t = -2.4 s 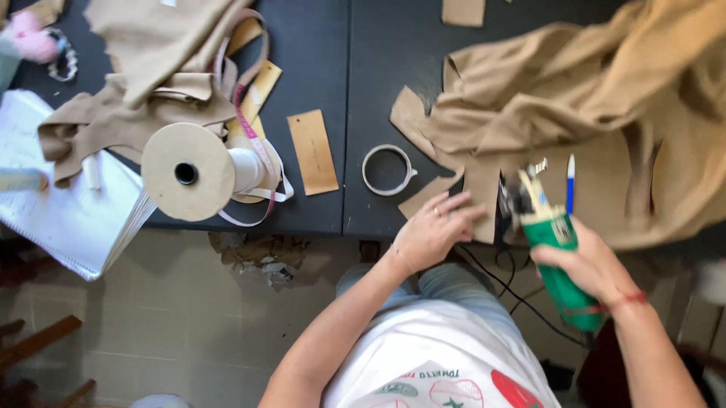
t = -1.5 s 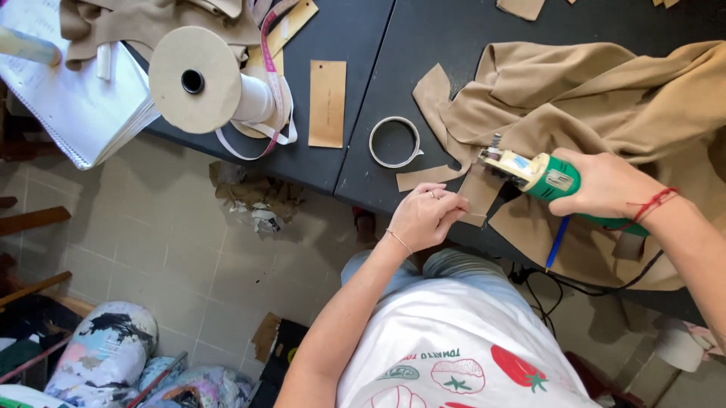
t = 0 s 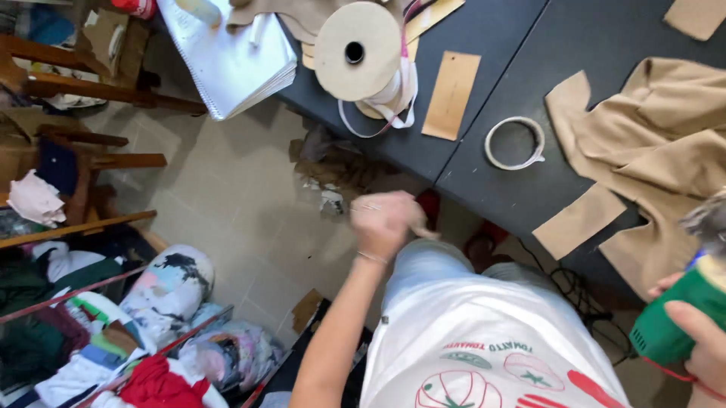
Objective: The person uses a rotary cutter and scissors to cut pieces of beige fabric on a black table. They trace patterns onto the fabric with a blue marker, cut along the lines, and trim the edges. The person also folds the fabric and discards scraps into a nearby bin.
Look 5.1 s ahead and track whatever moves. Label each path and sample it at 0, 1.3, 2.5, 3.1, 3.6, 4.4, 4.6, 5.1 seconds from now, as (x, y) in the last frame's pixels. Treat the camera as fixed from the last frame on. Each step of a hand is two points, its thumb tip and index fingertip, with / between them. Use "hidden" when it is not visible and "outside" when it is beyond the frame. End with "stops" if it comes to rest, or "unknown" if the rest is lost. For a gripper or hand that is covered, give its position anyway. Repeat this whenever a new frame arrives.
green electric rotary cutter: (687, 308) outside hidden outside outside hidden hidden hidden
large beige fabric: (658, 153) (658, 153) outside outside outside outside outside outside
blue marker with white cap: (687, 267) (687, 267) (687, 267) outside (708, 260) outside outside (668, 220)
rectangular beige fabric piece: (579, 221) (626, 226) outside stops
left hand: (401, 203)/(411, 209) (636, 231)/(617, 219) (691, 170)/(687, 147) outside (614, 133)/(617, 110) (656, 131)/(638, 118) (679, 99)/(666, 85) (633, 198)/(673, 180)
right hand: (668, 304)/(664, 285) outside outside outside (715, 282)/(719, 270) outside/(723, 272) outside (649, 225)/(636, 236)

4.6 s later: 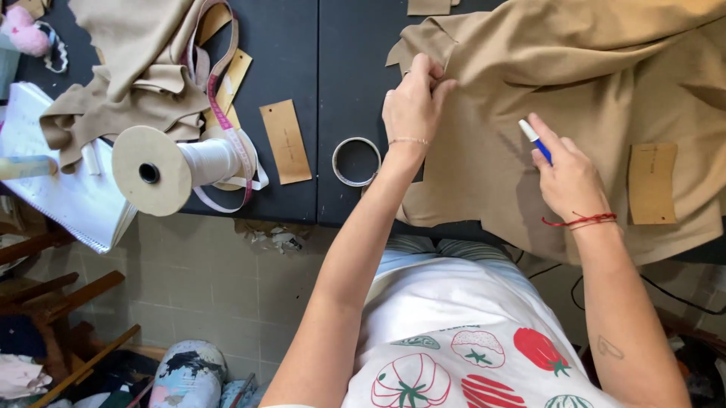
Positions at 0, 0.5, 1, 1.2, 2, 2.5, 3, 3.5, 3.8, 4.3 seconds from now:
large beige fabric: (567, 113) (527, 120) (542, 139) stops
blue marker with white cap: (537, 142) (497, 185) (513, 158) (507, 159) (503, 176) (485, 176) (481, 172) (514, 198) (487, 192) (479, 207)
narrow rectangular cardboard template: (286, 142) (286, 142) (274, 134) (385, 143) (462, 184) (445, 185) stops
left hand: (448, 86)/(430, 81) (454, 186)/(471, 162) (280, 141)/(259, 130) (378, 161)/(367, 161) (415, 199)/(421, 187) (403, 196)/(405, 194) (442, 205)/(447, 184) (449, 210)/(453, 166) (449, 209)/(454, 158) (448, 211)/(455, 157)
right hand: (537, 155)/(531, 123) (486, 196)/(483, 208) (498, 170)/(486, 177) (473, 176)/(466, 170) (478, 193)/(484, 185) (462, 193)/(467, 186) (457, 191)/(464, 182) (488, 180)/(488, 172) (472, 178)/(468, 168) (466, 193)/(463, 185)

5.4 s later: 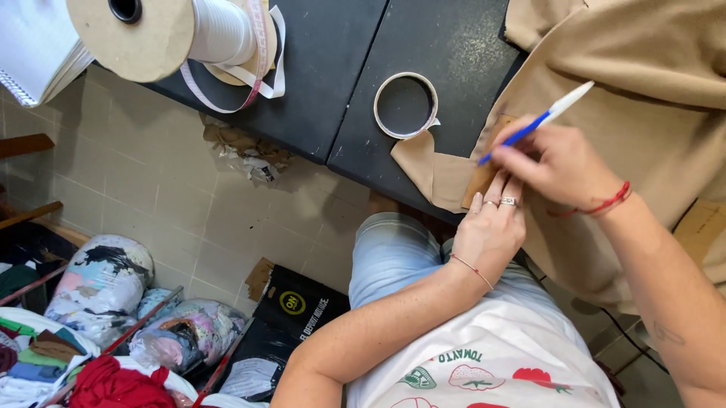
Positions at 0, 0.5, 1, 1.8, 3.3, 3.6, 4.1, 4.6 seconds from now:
green electric rotary cutter: hidden outside outside outside outside outside outside (703, 371)
blue marker with white cap: (535, 124) (574, 193) (549, 214) (624, 168) (577, 145) (602, 160) (626, 152) (626, 152)
narrow rectangular cardboard template: (489, 165) (498, 163) (494, 158) (498, 168) (481, 170) (483, 169) (506, 142) (457, 22)
left hand: (513, 211)/(516, 197) (475, 184)/(492, 183) (471, 196)/(499, 179) (510, 191)/(541, 148) (504, 211)/(535, 156) (502, 222)/(533, 158) (517, 192)/(539, 182) (503, 204)/(496, 215)
right hand: (496, 153)/(494, 151) (519, 201)/(523, 197) (515, 222)/(512, 217) (608, 144)/(604, 132) (555, 136)/(560, 131) (580, 145)/(582, 142) outside (721, 357)/(703, 343)

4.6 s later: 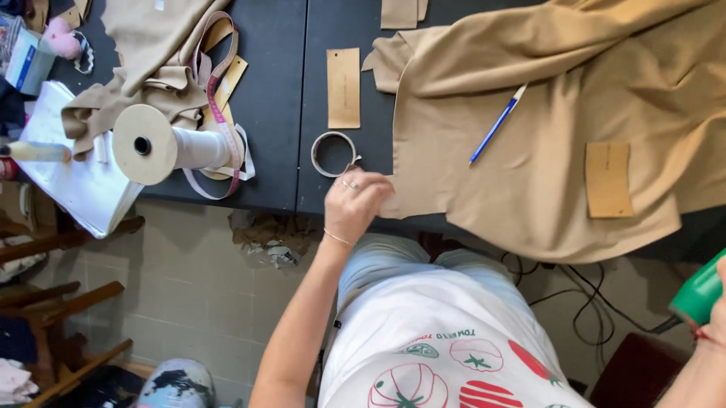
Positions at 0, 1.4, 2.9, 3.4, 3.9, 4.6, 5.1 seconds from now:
green electric rotary cutter: (701, 292) (405, 249) (455, 282) (446, 262) (435, 225) (479, 180) (461, 135)
left hand: (385, 181)/(387, 191) (375, 215)/(374, 214) (385, 218)/(400, 214) (392, 217)/(404, 214) (391, 214)/(405, 215) (386, 206)/(394, 211) (397, 213)/(398, 217)
right hand: (716, 274)/(703, 270) (375, 248)/(418, 239) (431, 290)/(460, 273) (421, 263)/(451, 250) (416, 224)/(444, 213) (474, 199)/(484, 173) (483, 162)/(474, 129)

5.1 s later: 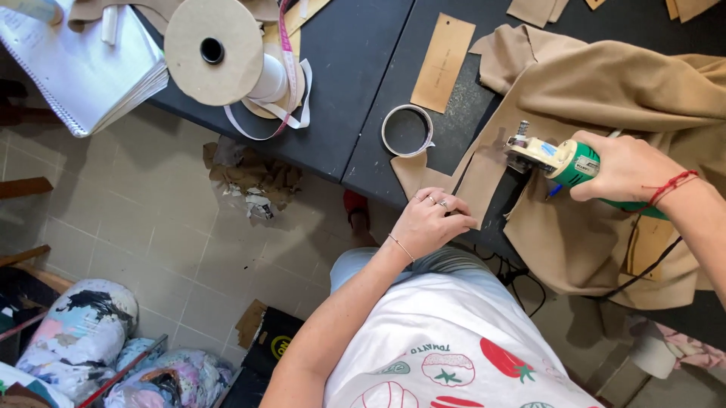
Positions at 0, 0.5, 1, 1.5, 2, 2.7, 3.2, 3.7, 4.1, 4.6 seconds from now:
green electric rotary cutter: (573, 164) (542, 148) (572, 194) (560, 245) (546, 224) (530, 216) (523, 214) (520, 212) stops
left hand: (472, 220)/(472, 224) (473, 223)/(471, 223) (456, 224)/(463, 232) (430, 216)/(433, 220) (428, 228)/(437, 230) (425, 226)/(437, 228) (423, 227)/(428, 230) (422, 229)/(428, 229) (425, 228)/(432, 227) (420, 222)/(426, 225)
right hand: (577, 197)/(571, 158) (538, 181)/(534, 146) (555, 237)/(557, 185) (557, 286)/(549, 242) (540, 269)/(533, 229) (520, 258)/(515, 220) (511, 256)/(506, 218) (506, 255)/(505, 218) stops

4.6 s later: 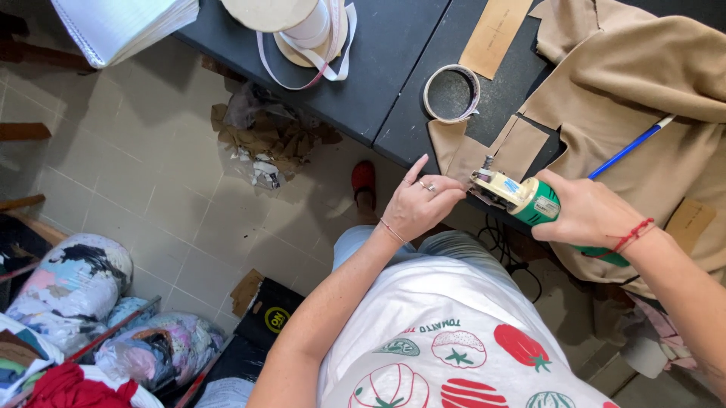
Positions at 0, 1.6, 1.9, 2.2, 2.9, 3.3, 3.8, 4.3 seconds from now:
green electric rotary cutter: (535, 203) hidden (708, 281) stops
narrow rectangular cardboard template: (495, 34) (495, 34) (495, 34) (495, 34) (634, 47) outside stops
wide curved cardboard template: (690, 223) (690, 223) (690, 223) (690, 223) (690, 223) (690, 223) (681, 229) outside
rectangular beige fabric piece: (517, 153) (510, 161) (574, 181) (591, 146) (647, 70) outside stops
left hand: (457, 192)/(463, 195) (521, 161)/(512, 142) (579, 193)/(578, 170) (556, 46)/(545, 7) outside (659, 87)/(662, 83) (613, 123)/(625, 112) (577, 95)/(588, 86)

